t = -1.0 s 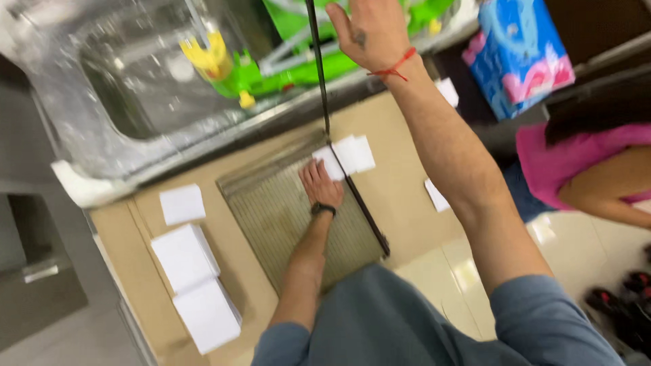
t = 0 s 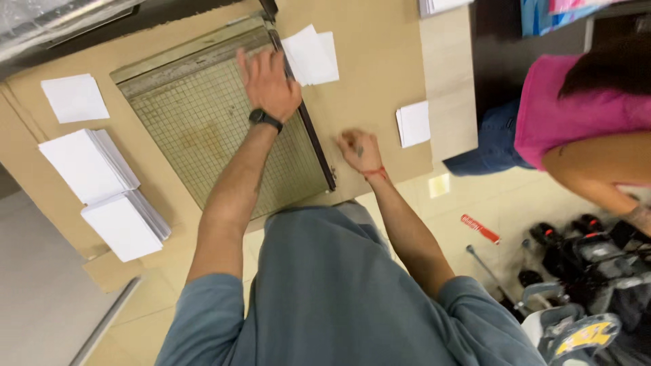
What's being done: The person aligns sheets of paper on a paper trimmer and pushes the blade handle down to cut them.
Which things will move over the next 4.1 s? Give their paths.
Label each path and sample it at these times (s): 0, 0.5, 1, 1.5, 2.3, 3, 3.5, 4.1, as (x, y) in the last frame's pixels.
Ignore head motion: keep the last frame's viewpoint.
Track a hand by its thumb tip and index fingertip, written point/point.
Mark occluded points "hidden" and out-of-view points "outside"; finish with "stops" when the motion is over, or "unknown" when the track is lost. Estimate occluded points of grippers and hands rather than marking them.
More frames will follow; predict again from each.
small bunch of white paper sheets: (310, 57) (349, 115) (386, 179) (288, 184) (280, 176) (283, 167) (312, 172) (412, 127)
left hand: (292, 82)/(285, 54) (335, 129)/(341, 94) (370, 177)/(370, 156) (273, 180)/(275, 177) (273, 174)/(276, 167) (276, 168)/(279, 161) (300, 167)/(296, 160) (347, 172)/(348, 171)
right hand: (335, 134)/(341, 138) (369, 199)/(370, 196) (387, 188)/(391, 194) (312, 177)/(304, 178) (292, 170)/(287, 162) (291, 165)/(285, 159) (322, 177)/(324, 176) (411, 138)/(412, 142)

